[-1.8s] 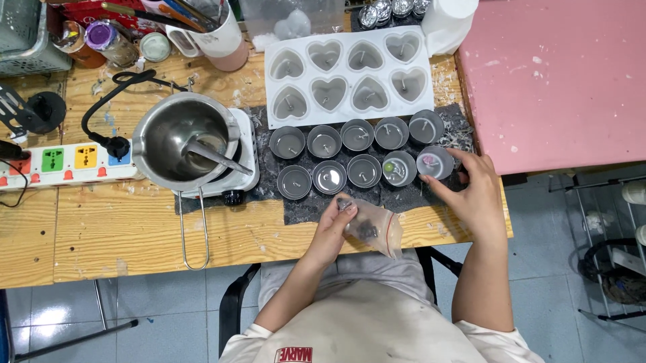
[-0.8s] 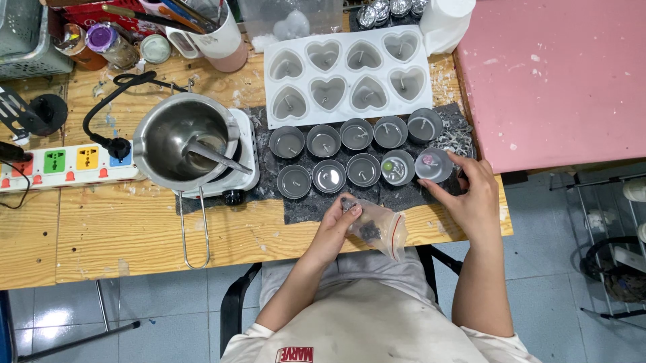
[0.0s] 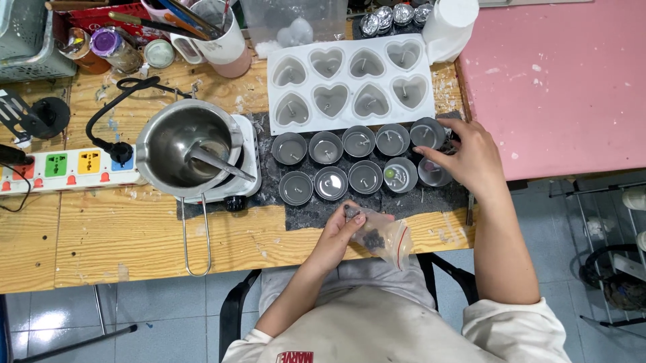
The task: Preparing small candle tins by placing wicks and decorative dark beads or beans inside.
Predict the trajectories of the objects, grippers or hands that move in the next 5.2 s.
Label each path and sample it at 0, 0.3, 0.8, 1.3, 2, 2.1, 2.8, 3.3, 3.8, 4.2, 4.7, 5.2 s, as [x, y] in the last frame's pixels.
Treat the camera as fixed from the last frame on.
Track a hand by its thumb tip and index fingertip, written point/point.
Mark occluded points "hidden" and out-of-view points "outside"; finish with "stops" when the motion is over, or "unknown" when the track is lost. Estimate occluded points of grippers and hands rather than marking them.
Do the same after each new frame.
clear zip bag of dark decorations: [381, 237] [383, 240] [385, 240] [385, 240] [384, 239] [384, 240] [381, 235] [348, 230] [352, 228] stops
left hand: [360, 215]/[361, 219] [363, 217]/[362, 221] [364, 219]/[364, 222] [365, 218]/[364, 221] [364, 218]/[363, 221] [364, 218]/[365, 222] [360, 215]/[360, 219] [327, 209]/[335, 211] [330, 208]/[339, 210] stops
right hand: [419, 152]/[441, 121] [419, 152]/[442, 123] [420, 151]/[447, 127] [419, 150]/[444, 125] [423, 152]/[446, 126] [423, 150]/[446, 126] [427, 147]/[445, 121] [379, 156]/[387, 121] [355, 159]/[375, 129] [397, 120]/[398, 97] [423, 111]/[420, 102] [442, 101]/[447, 96]

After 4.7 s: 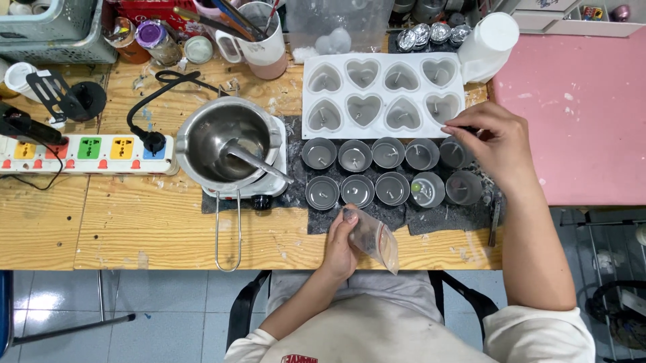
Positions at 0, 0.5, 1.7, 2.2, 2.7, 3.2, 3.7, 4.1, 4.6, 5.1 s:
clear zip bag of dark decorations: [371, 238] [370, 238] [359, 238] [356, 236] [361, 234] [366, 234] [363, 231] [408, 193] [414, 195] [412, 184]
small black bow-like decoration: hidden hidden [418, 165] [437, 151] [444, 143] [450, 135] [457, 127] [466, 118] [448, 120] [399, 94]
left hand: [354, 217]/[358, 219] [351, 216]/[356, 220] [337, 213]/[345, 217] [335, 213]/[342, 215] [340, 212]/[347, 215] [344, 212]/[351, 216] [341, 205]/[347, 207] [385, 167]/[387, 171] [392, 168]/[396, 174] [386, 159]/[394, 164]
right hand: [451, 130]/[449, 121] [469, 121]/[474, 117] [428, 171]/[423, 159] [444, 157]/[441, 145] [443, 150]/[441, 140] [451, 148]/[451, 136] [456, 141]/[454, 118] [464, 124]/[470, 114] [454, 123]/[455, 117] [408, 98]/[407, 90]

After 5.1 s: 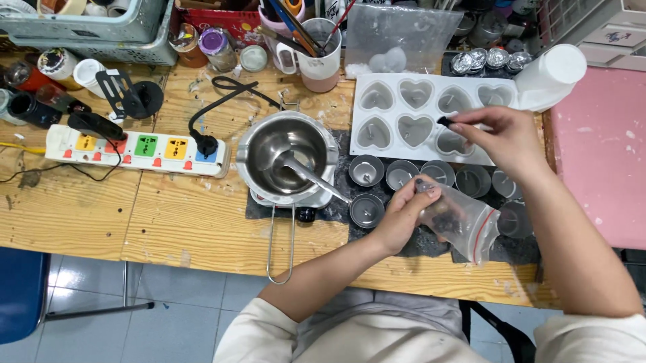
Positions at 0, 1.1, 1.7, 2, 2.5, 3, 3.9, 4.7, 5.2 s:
clear zip bag of dark decorations: [458, 219] [462, 218] [444, 175] [447, 178] [446, 180] [438, 173] [485, 272] [488, 287] [486, 287]
small black bow-like decoration: [445, 121] [403, 125] stops
small black bow-like decoration: hidden hidden hidden hidden hidden [533, 148] [546, 135] [493, 161] [494, 166]
left hand: [433, 189]/[440, 195] [434, 188]/[440, 193] [425, 174]/[419, 162] [433, 184]/[421, 165] [434, 187]/[422, 170] [423, 173]/[414, 165] [473, 260]/[473, 243] [477, 272]/[476, 257] [476, 273]/[476, 256]
right hand: [459, 129]/[457, 120] [420, 119]/[416, 110] [493, 184]/[496, 169] [477, 195]/[472, 175] [470, 195]/[467, 180] [547, 151]/[550, 139] [547, 143]/[552, 126] [495, 169]/[495, 157] [495, 178]/[496, 158]

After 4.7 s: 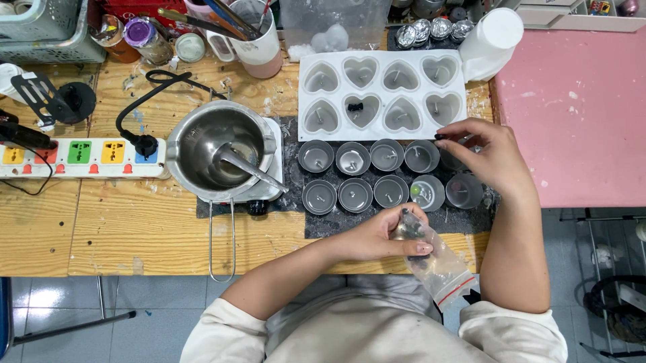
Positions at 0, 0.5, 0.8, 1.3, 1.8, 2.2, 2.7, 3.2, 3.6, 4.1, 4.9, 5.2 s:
clear zip bag of dark decorations: [436, 262] [435, 262] [423, 236] [429, 239] [427, 236] [427, 236] [426, 236] [427, 234] [425, 232] [425, 230] [425, 222] [404, 179]
small black bow-like decoration: [441, 136] [440, 141] [441, 134] [419, 109] [400, 108] [396, 107] [396, 106] [395, 106] [395, 107] [395, 108] [395, 110] [397, 112]
left hand: [425, 249]/[426, 234] [424, 249]/[426, 233] [412, 224]/[411, 206] [415, 227]/[414, 208] [414, 225]/[413, 207] [413, 224]/[414, 206] [413, 222]/[413, 206] [414, 222]/[414, 205] [412, 220]/[412, 204] [411, 218]/[411, 201] [411, 211]/[410, 197] [381, 169]/[386, 165]
right hand: [443, 144]/[442, 132] [442, 153]/[441, 133] [445, 148]/[443, 123] [425, 117]/[418, 105] [411, 113]/[402, 105] [408, 112]/[398, 105] [410, 113]/[403, 107] [409, 110]/[403, 107] [410, 111]/[401, 108] [413, 112]/[399, 107] [414, 111]/[399, 109] [430, 99]/[429, 92]

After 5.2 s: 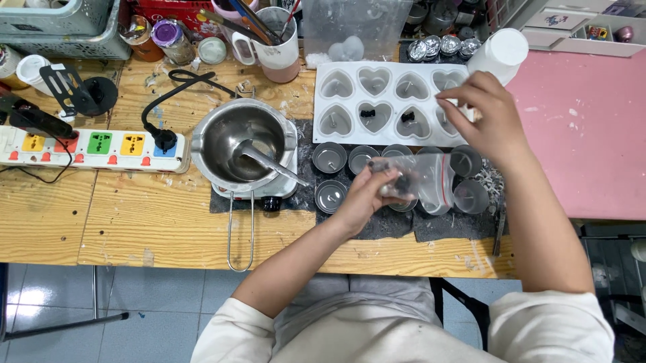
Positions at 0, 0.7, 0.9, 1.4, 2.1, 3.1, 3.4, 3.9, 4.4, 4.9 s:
clear zip bag of dark decorations: [416, 180] [409, 167] [411, 171] [412, 175] [392, 158] [380, 160] [377, 157] [382, 160] stops
round black decoration: hidden hidden hidden hidden [481, 134] [491, 142] [468, 154] [477, 149] [457, 161] [455, 160]
left hand: [394, 170]/[399, 167] [394, 174]/[389, 155] [398, 178]/[389, 160] [397, 178]/[392, 163] [366, 157]/[372, 152] [356, 156]/[365, 159] [355, 153]/[364, 156] [359, 156]/[368, 159] stops
right hand: [443, 106]/[442, 99] [425, 181]/[413, 165] [418, 184]/[411, 167] [416, 187]/[415, 173] [493, 133]/[488, 134] [489, 153]/[494, 133] [471, 167]/[471, 148] [483, 156]/[485, 140] [466, 166]/[466, 154] [464, 165]/[464, 155]

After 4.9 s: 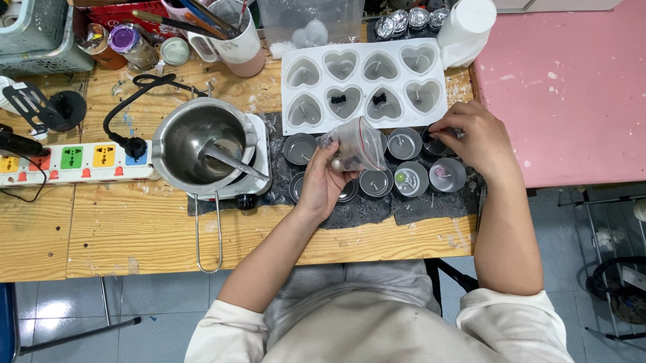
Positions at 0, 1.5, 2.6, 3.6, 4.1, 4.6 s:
clear zip bag of dark decorations: [355, 146] [384, 159] [305, 223] [301, 221] [302, 220] [302, 215]
small black decoration: hidden hidden [404, 134] [365, 144] [362, 140] [363, 139]
left hand: [330, 144]/[340, 145] [375, 175]/[365, 154] [277, 210]/[291, 204] stops
right hand: [438, 139]/[436, 130] [397, 167]/[395, 156] [413, 144]/[413, 132] [381, 145]/[374, 138] [376, 141]/[373, 133] [382, 142]/[372, 134]

